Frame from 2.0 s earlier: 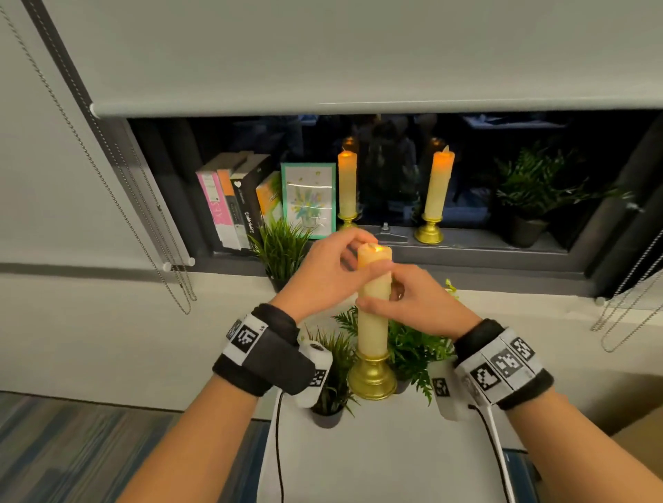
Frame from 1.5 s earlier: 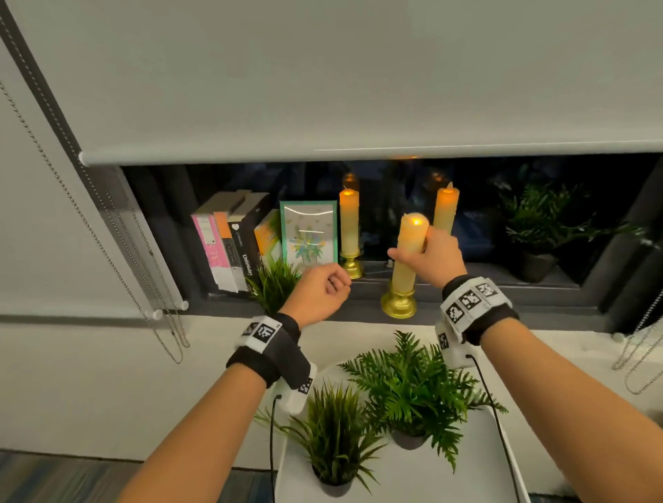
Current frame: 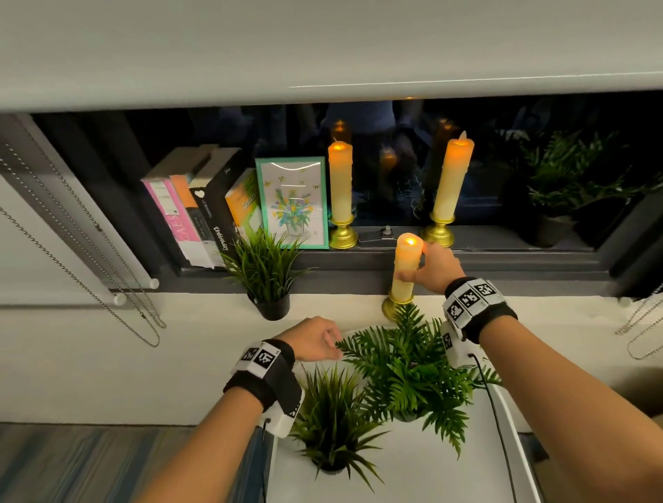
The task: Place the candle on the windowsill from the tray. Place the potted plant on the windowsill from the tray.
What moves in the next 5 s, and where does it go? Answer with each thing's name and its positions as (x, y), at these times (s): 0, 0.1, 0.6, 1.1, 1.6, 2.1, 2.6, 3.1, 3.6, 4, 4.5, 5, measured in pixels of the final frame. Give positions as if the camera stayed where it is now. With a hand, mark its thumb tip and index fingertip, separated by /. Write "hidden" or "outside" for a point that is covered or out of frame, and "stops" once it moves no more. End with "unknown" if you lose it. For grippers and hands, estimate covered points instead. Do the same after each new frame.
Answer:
spiky grass plant in gray pot: (333, 424) (333, 424) (333, 424) (321, 419) (302, 344) (328, 291) (349, 263) (357, 258) (343, 270) stops
left hand: (344, 355)/(342, 342) (340, 375)/(336, 357) (314, 403)/(306, 399) (300, 383)/(297, 385) (271, 303)/(261, 319) (304, 251)/(304, 264) (283, 227)/(292, 227) (261, 270)/(226, 274) (293, 296)/(244, 279) (288, 296)/(252, 288) (278, 288)/(237, 276) (385, 354)/(384, 339)
right hand: (395, 277)/(411, 262) (397, 276)/(413, 263) (403, 272)/(427, 244) (410, 279)/(435, 239) (375, 312)/(370, 288) (344, 287)/(325, 294) (322, 302)/(335, 275) (335, 289)/(356, 272) (327, 297)/(356, 273) (326, 302)/(352, 279) (338, 297)/(368, 262) (397, 308)/(401, 294)

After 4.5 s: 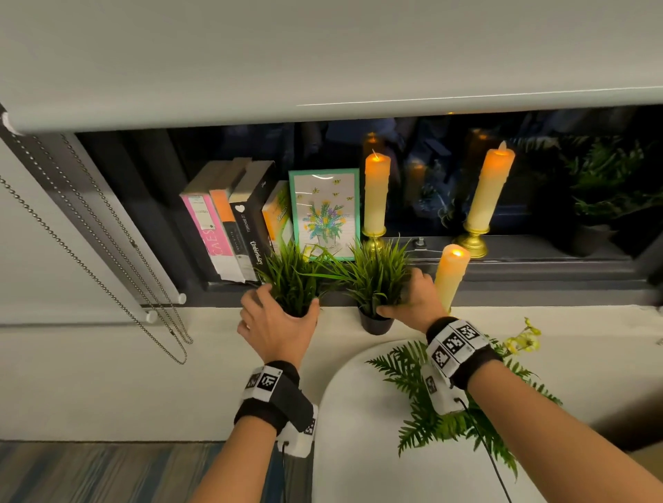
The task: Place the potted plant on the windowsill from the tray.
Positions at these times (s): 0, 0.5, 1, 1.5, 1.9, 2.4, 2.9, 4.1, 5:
potted fern with yellow flowers: (449, 394) (449, 394) (461, 393) (465, 385) (516, 360) (568, 309) (554, 280) stops
left hand: (316, 303)/(273, 291) (434, 371)/(430, 356) (454, 442)/(450, 379) (458, 410)/(456, 383) (504, 376)/(497, 364) (557, 326)/(551, 300) (548, 297)/(538, 278) (541, 305)/(517, 278) (462, 317)/(440, 307)
right hand: (376, 311)/(403, 275) (443, 322)/(446, 308) (476, 337)/(471, 338) (496, 339)/(492, 342) (554, 291)/(544, 287) (600, 305)/(584, 272) (612, 287)/(597, 258) (522, 305)/(528, 288) (526, 317)/(542, 304)

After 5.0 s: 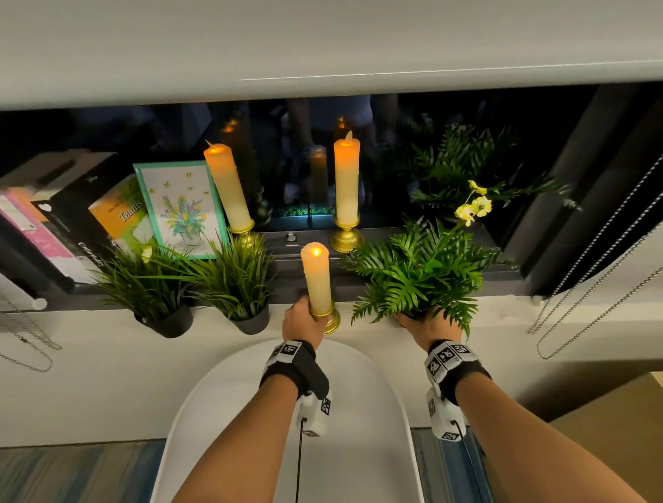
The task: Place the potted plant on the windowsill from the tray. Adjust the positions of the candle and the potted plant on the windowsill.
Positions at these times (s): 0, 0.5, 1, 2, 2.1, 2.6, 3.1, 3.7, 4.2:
LED candle on gold base: (319, 287) (337, 285) (336, 287) (336, 287) (336, 287) (336, 287) (336, 287) (336, 287) (306, 292)
LED candle with flame tip on gold base: (347, 194) (347, 194) (347, 194) (347, 194) (347, 194) (353, 195) (379, 193) stops
left hand: (334, 314)/(317, 304) (347, 311)/(332, 306) (310, 314)/(303, 320) (254, 220)/(235, 237) (237, 214)/(220, 226) (238, 220)/(227, 198) (246, 248)/(241, 230) (251, 264)/(246, 260) (243, 261)/(239, 270)
right hand: (394, 312)/(418, 297) (393, 308)/(416, 296) (384, 327)/(423, 307) (328, 169)/(359, 149) (334, 167)/(380, 137) (343, 179)/(359, 177) (366, 178)/(385, 180) (326, 204)/(363, 181) (297, 282)/(300, 261)

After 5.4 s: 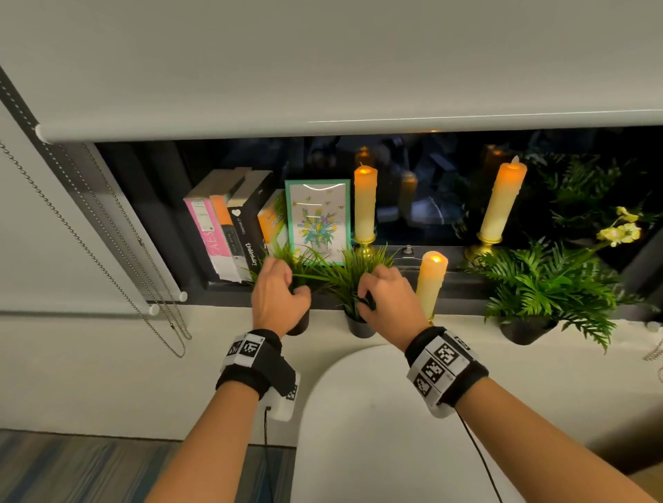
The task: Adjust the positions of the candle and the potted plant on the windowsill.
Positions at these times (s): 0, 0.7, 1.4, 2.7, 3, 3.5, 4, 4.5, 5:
grass plant in black pot: (290, 290) (291, 288) (286, 289) (270, 287) stops
left hand: (300, 290)/(289, 287) (299, 323)/(277, 306) (293, 321)/(275, 323) (331, 243)/(327, 229) (327, 237)/(322, 225) (323, 239)/(321, 229) (325, 237)/(326, 225) (400, 270)/(402, 258) (410, 279)/(412, 263)
right hand: (360, 302)/(362, 295) (349, 336)/(352, 326) (356, 336)/(354, 326) (384, 196)/(386, 175) (367, 189)/(374, 169) (356, 191)/(371, 178) (389, 180)/(405, 175) (430, 266)/(441, 246) (424, 279)/(435, 261)

